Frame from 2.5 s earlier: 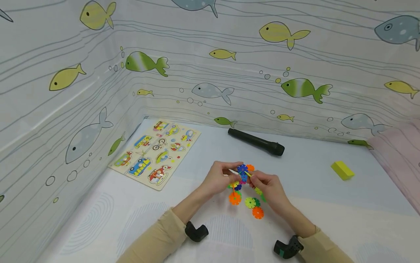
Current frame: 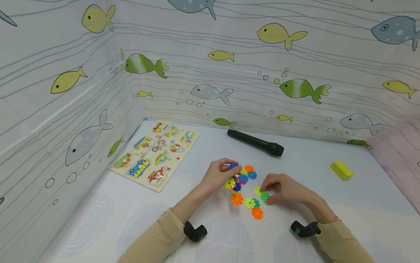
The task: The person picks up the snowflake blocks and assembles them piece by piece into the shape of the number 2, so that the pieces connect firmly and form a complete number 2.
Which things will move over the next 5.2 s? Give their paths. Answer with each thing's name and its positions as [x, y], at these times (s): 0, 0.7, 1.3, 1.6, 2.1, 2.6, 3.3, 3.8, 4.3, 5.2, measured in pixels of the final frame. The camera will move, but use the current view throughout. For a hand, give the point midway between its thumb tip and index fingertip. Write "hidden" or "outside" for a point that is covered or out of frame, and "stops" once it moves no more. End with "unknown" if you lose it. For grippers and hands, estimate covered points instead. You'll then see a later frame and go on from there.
light green snowflake block: [265, 197] [260, 186] [253, 175] stops
right hand: [260, 198] [255, 188] [248, 176] stops

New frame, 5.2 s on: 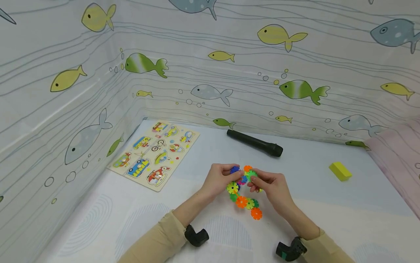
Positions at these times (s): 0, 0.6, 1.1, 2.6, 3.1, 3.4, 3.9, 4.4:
orange snowflake block: [257, 213] [257, 213] [257, 213] [261, 185] [262, 178] [256, 174] [254, 175] [252, 174]
yellow snowflake block: [249, 203] [249, 203] [249, 203] [251, 185] stops
right hand: [247, 173] [248, 172] [249, 173] [250, 187] [253, 181] [252, 176] stops

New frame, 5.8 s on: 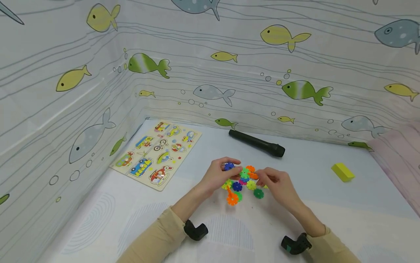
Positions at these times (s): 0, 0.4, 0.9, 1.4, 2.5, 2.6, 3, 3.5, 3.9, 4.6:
multicolored snowflake block chain: [229, 180] [233, 186] [248, 160] [258, 157] [251, 155] [251, 154] [251, 154] [249, 152] [250, 154] [251, 155]
light green snowflake block: [245, 174] [248, 184] [252, 174] [254, 171] [248, 168] [247, 168] [247, 168] [248, 166] [248, 167] [250, 169]
orange snowflake block: [253, 176] [257, 188] [253, 184] hidden hidden hidden hidden hidden hidden hidden
yellow snowflake block: hidden hidden hidden hidden [265, 181] [265, 181] [266, 183] [250, 184] [243, 188] [243, 187]
left hand: [238, 167] [243, 175] [232, 158] [245, 173] stops
right hand: [251, 176] [249, 183] [251, 179] [253, 175] [261, 182] [261, 182] [260, 184] [246, 185] [241, 189] [241, 188]

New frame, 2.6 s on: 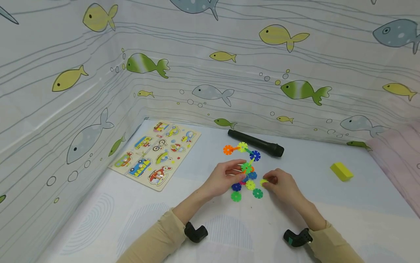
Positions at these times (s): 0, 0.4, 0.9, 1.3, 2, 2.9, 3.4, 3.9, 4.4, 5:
yellow snowflake block: [264, 181] [265, 183] [249, 184] [242, 188] [242, 187] [240, 187] [243, 189] [243, 187] [240, 181] [241, 182]
left hand: [243, 170] [243, 170] [243, 168] [243, 169] [245, 170] [244, 171] [247, 175] [246, 178] [242, 172] [242, 173]
right hand: [260, 182] [259, 184] [246, 185] [240, 189] [240, 188] [239, 186] [250, 174] [251, 172] [251, 189] [252, 195]

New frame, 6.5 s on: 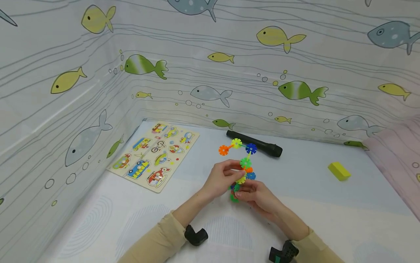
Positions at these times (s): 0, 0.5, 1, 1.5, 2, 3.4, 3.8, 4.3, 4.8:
multicolored snowflake block chain: [247, 149] [244, 148] [243, 147] [236, 146] [242, 148] [248, 147] [247, 146] stops
yellow snowflake block: [249, 156] [246, 154] [245, 152] [240, 150] [244, 153] [252, 146] [249, 145] stops
light green snowflake block: [246, 163] [244, 161] [243, 159] [240, 158] [242, 160] [250, 153] [247, 152] stops
yellow snowflake block: [241, 178] [241, 177] [241, 175] [241, 174] [241, 176] [245, 167] [244, 167] stops
dark green snowflake block: [236, 188] [237, 185] [238, 183] [239, 182] [238, 183] [245, 176] [244, 175] [243, 174] hidden
right hand: [230, 189] [229, 186] [231, 186] [232, 185] [232, 186] [245, 184] [245, 190] [242, 186] [236, 189]

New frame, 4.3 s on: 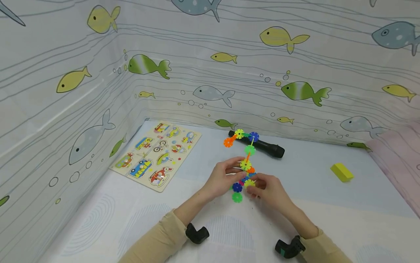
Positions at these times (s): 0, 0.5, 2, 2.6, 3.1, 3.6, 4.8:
multicolored snowflake block chain: [249, 145] [248, 145] [251, 149] [252, 148] [256, 158] [253, 154] [244, 147]
yellow snowflake block: [253, 143] [251, 143] [254, 147] [254, 146] [258, 156] [255, 151] [245, 142]
light green snowflake block: [251, 150] [249, 150] [252, 154] [252, 153] [256, 162] [253, 157] [245, 147]
orange snowflake block: [248, 158] [247, 157] [250, 161] [250, 160] [254, 167] [251, 162] [244, 153]
yellow snowflake block: [245, 165] [246, 164] [248, 168] [248, 168] [250, 173] [250, 168] [245, 159]
dark green snowflake block: [245, 175] hidden hidden hidden hidden [247, 175] [243, 165]
yellow snowflake block: [249, 183] [242, 185] [241, 187] [241, 186] [244, 189] [244, 182] [240, 171]
light blue snowflake block: [253, 175] [253, 175] [253, 175] [253, 175] [253, 175] [253, 175] [244, 185]
left hand: [243, 166] [243, 166] [245, 170] [244, 169] [247, 174] [247, 176] [242, 167]
right hand: [244, 187] [238, 189] [238, 185] [239, 185] [249, 175] [253, 171] [242, 186]

